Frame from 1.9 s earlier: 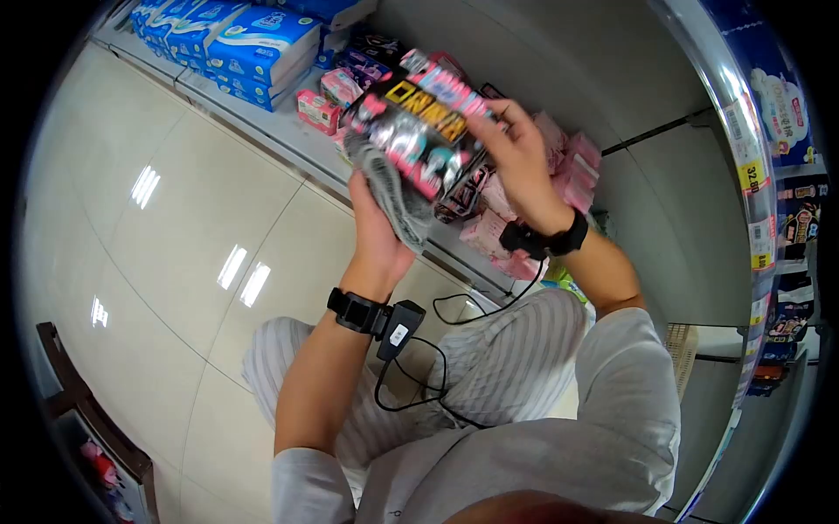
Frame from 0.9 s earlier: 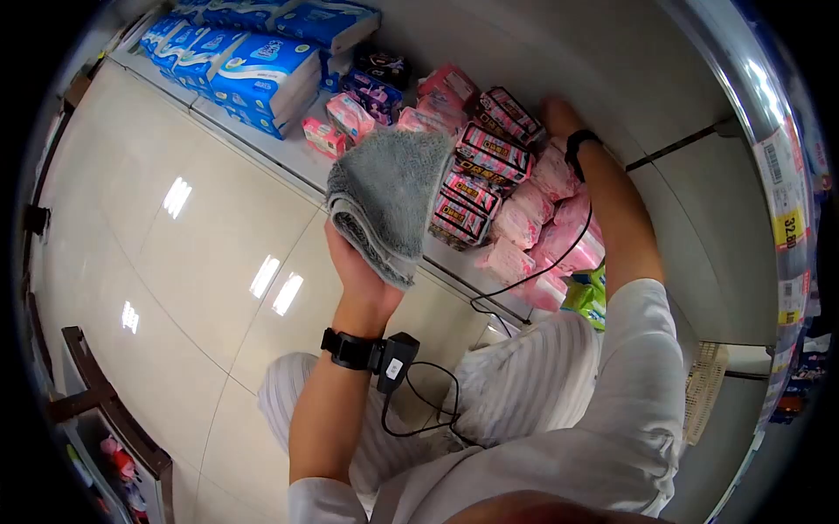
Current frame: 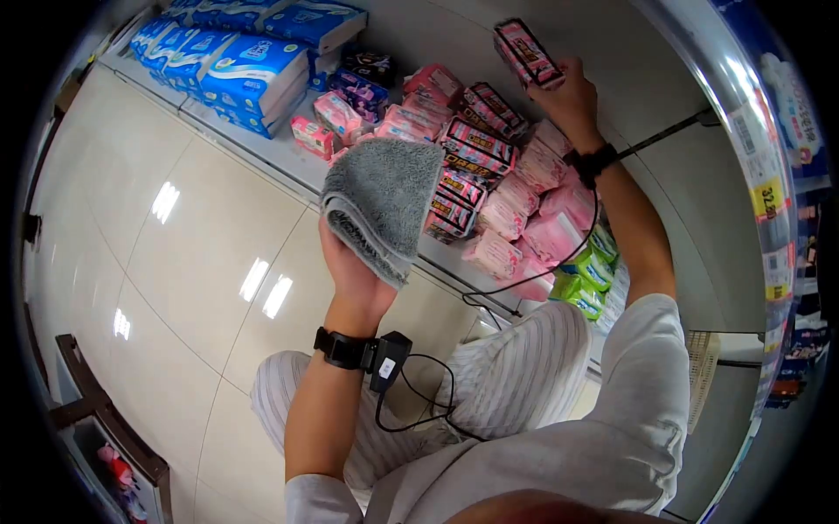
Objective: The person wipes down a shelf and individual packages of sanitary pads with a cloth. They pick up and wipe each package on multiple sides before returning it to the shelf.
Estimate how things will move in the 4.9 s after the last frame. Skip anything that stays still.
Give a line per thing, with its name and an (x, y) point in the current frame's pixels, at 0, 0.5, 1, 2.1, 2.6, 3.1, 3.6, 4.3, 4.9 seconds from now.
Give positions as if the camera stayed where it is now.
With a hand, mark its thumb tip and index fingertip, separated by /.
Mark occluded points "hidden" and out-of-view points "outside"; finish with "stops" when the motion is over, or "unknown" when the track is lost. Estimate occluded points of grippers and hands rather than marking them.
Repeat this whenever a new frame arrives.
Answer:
gray folded cloth: (380, 203) (339, 222) (360, 219) (341, 205) (371, 181) (358, 192) (369, 191) (290, 193) (201, 209)
black and pink pad pack: (527, 54) (359, 225) (344, 155) (329, 193) (472, 66) (501, 82) (498, 103) (515, 96) (491, 95)
left hand: (326, 192)/(370, 156) (302, 209)/(366, 170) (321, 207)/(376, 179) (304, 202)/(354, 156) (320, 181)/(365, 155) (299, 190)/(352, 153) (314, 187)/(363, 155) (235, 207)/(279, 154) (146, 240)/(183, 163)
right hand: (529, 84)/(555, 61) (422, 260)/(407, 198) (410, 200)/(418, 151) (397, 237)/(394, 179) (531, 81)/(526, 65) (514, 98)/(524, 79) (509, 106)/(510, 84) (469, 149)/(474, 108) (485, 112)/(500, 87)

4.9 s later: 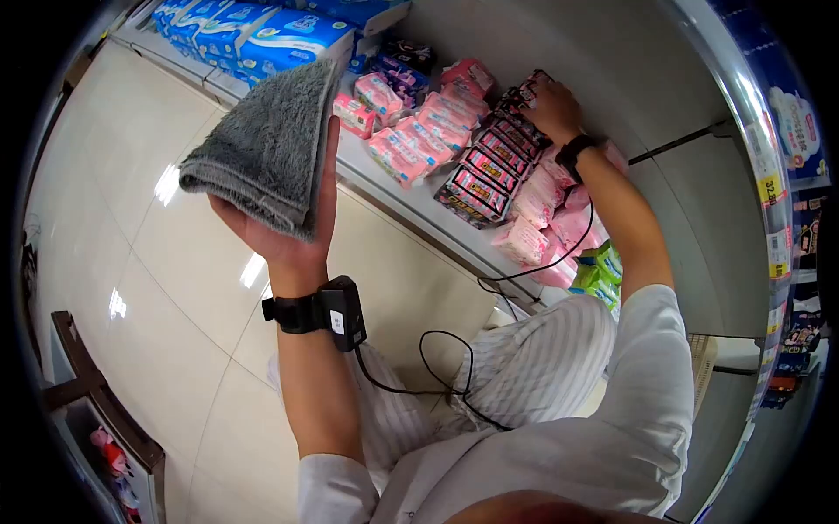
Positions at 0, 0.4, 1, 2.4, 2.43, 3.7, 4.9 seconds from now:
gray folded cloth: (269, 151) (281, 142) (302, 132) (217, 193) (220, 180) (390, 93) (294, 91)
black and pink pad pack: (532, 92) (551, 94) stops
light pink pad pack: (396, 160) (384, 150) hidden (349, 95) (344, 62) (369, 29) (346, 149)
left hand: (196, 175)/(251, 101) (207, 160)/(266, 92) (234, 161)/(296, 99) (152, 242)/(182, 161) (151, 229)/(184, 148) (384, 69)/(349, 57) (236, 102)/(281, 65)
right hand: (525, 107)/(540, 86) (387, 171)/(397, 147) (405, 175)/(413, 158) (373, 89)/(369, 77) (375, 80)/(374, 63) (426, 43)/(435, 28) (424, 168)/(437, 151)

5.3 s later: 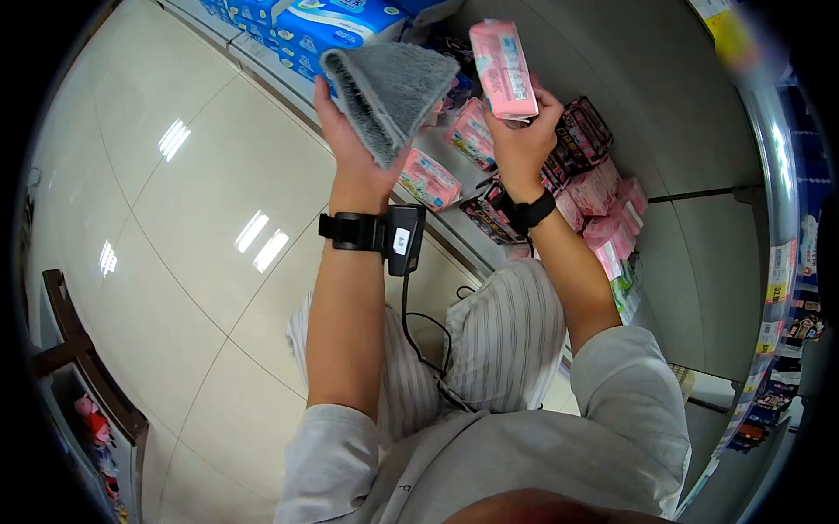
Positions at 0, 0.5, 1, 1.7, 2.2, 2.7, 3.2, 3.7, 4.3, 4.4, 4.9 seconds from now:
gray folded cloth: (387, 94) (398, 55) (428, 95) (314, 91) (337, 91) (365, 94) (350, 120) (418, 133) (395, 102) (394, 100) (382, 98)
light pink pad pack: (503, 69) (439, 109) (528, 65) (458, 155) (467, 158) stops
light pink pad pack: (473, 135) (473, 135) (473, 135) (473, 135) (482, 127) (509, 65) (424, 89) (449, 78) (467, 138) (474, 138) (474, 138)
left hand: (317, 73)/(381, 44) (333, 85)/(385, 53) (361, 71)/(412, 51) (260, 100)/(307, 52) (277, 98)/(320, 63) (311, 84)/(357, 56) (322, 79)/(366, 54) (371, 83)/(419, 61) (338, 97)/(398, 59) (336, 97)/(397, 59) (326, 95)/(377, 58)
right hand: (484, 107)/(519, 88) (464, 112)/(444, 92) (524, 75)/(523, 75) (461, 160)/(471, 140) (490, 148)/(500, 131) (494, 89)/(533, 79) (422, 128)/(444, 75) (471, 79)/(455, 88) (475, 150)/(489, 131) (476, 150)/(489, 132) (497, 141)/(507, 125)

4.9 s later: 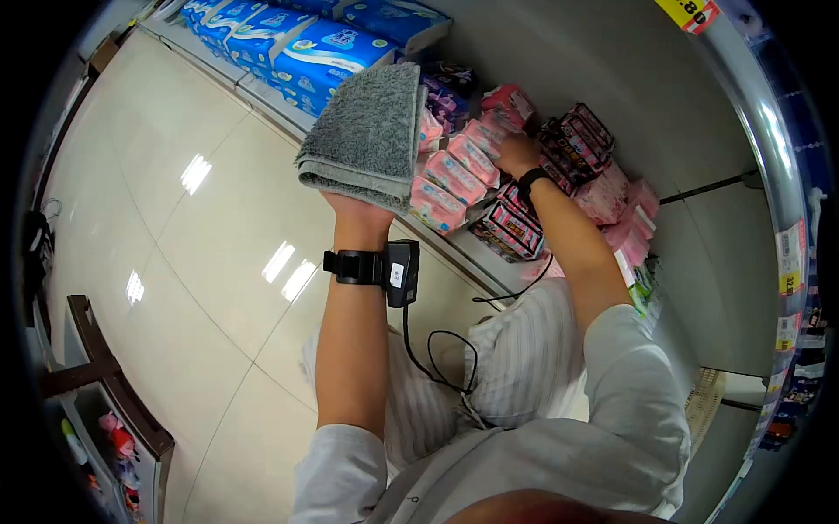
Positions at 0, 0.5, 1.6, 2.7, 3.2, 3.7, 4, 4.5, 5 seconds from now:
gray folded cloth: (367, 134) (366, 138) (374, 149) (375, 137) (369, 138) (407, 155) (393, 174) (409, 101) (409, 137)
light pink pad pack: (489, 138) (490, 91) (405, 103) (490, 141) stops
light pink pad pack: (502, 123) (502, 123) (502, 123) (502, 123) (499, 123) (411, 107) (377, 162) (389, 169) (506, 112)
left hand: (317, 136)/(357, 97) (320, 133)/(366, 96) (313, 127)/(367, 89) (316, 133)/(371, 91) (317, 134)/(365, 93) (357, 125)/(404, 100) (362, 132)/(402, 106) (347, 147)/(391, 120) (352, 132)/(401, 101)
right hand: (499, 159)/(508, 142) (494, 105)/(516, 87) (453, 88)/(433, 103) (500, 131)/(506, 124) (504, 134)/(515, 128) (462, 129)/(463, 98) (442, 179)/(428, 136) (438, 135)/(416, 147) (507, 98)/(528, 93)

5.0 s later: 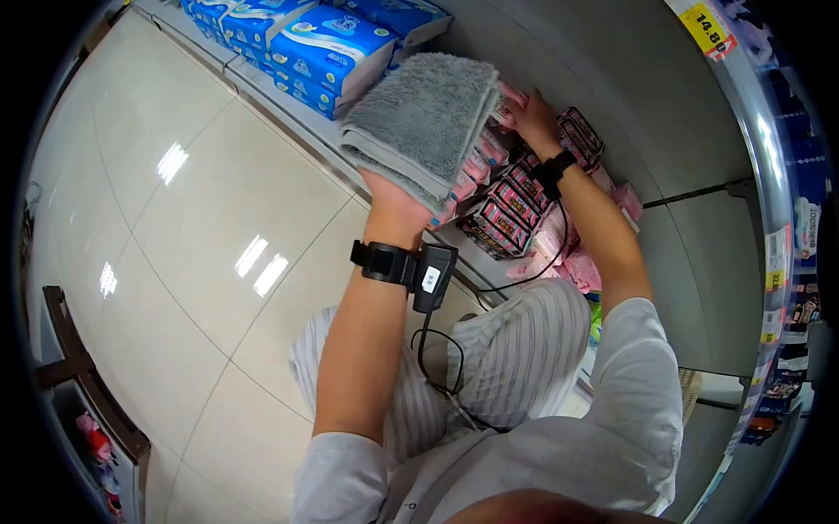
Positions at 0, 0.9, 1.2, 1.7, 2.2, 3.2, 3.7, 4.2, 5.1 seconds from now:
gray folded cloth: (419, 124) (385, 120) (374, 119) (383, 123) (361, 133) (372, 122) (333, 119) (295, 125) (286, 144)
light pink pad pack: (506, 110) (494, 129) stops
deep pink and white pad pack: (502, 101) (497, 101) (499, 102) (498, 60) (404, 91) (510, 91) (506, 110) (521, 115) (521, 115)
small pink wipes pack: hidden hidden hidden hidden hidden hidden hidden (381, 129) (291, 127)
right hand: (506, 97)/(526, 94) (505, 109)/(517, 96) (495, 114)/(504, 99) (492, 65)/(523, 58) (424, 133)/(440, 68) (519, 82)/(522, 87) (503, 112)/(506, 105) (389, 133)/(405, 116) (332, 123)/(342, 68)

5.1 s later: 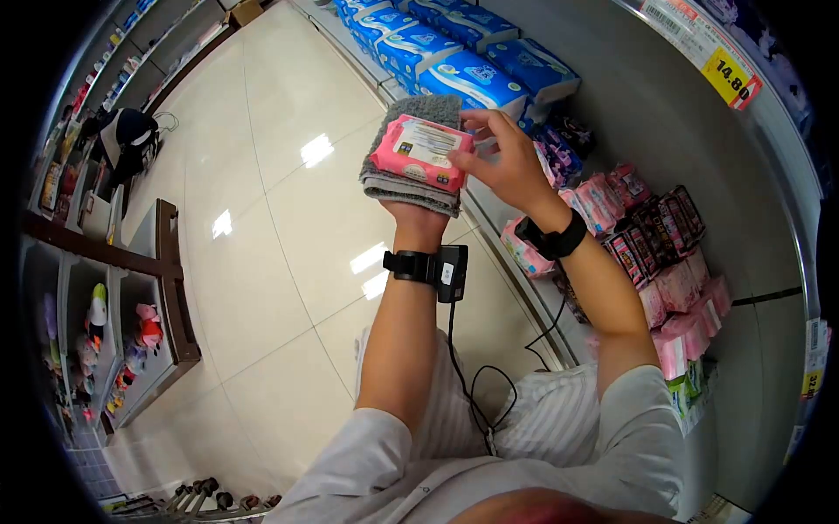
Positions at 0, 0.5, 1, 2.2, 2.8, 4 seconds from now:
gray folded cloth: (417, 164) (429, 160) (424, 155) (438, 161) (440, 134) (444, 163)
small pink wipes pack: (422, 152) (488, 110) (505, 183) stops
light pink pad pack: (533, 163) (533, 163) (533, 163) (508, 84) (426, 176) (539, 167)
left hand: (371, 152)/(414, 119) (388, 146)/(421, 112) (391, 144)/(421, 114) (409, 145)/(440, 116) (385, 165)/(430, 142) (385, 171)/(429, 143)
right hand: (451, 156)/(466, 116) (487, 126)/(511, 94) (499, 203)/(501, 193) (512, 110)/(527, 78) (452, 178)/(448, 150) (558, 168)/(577, 152)

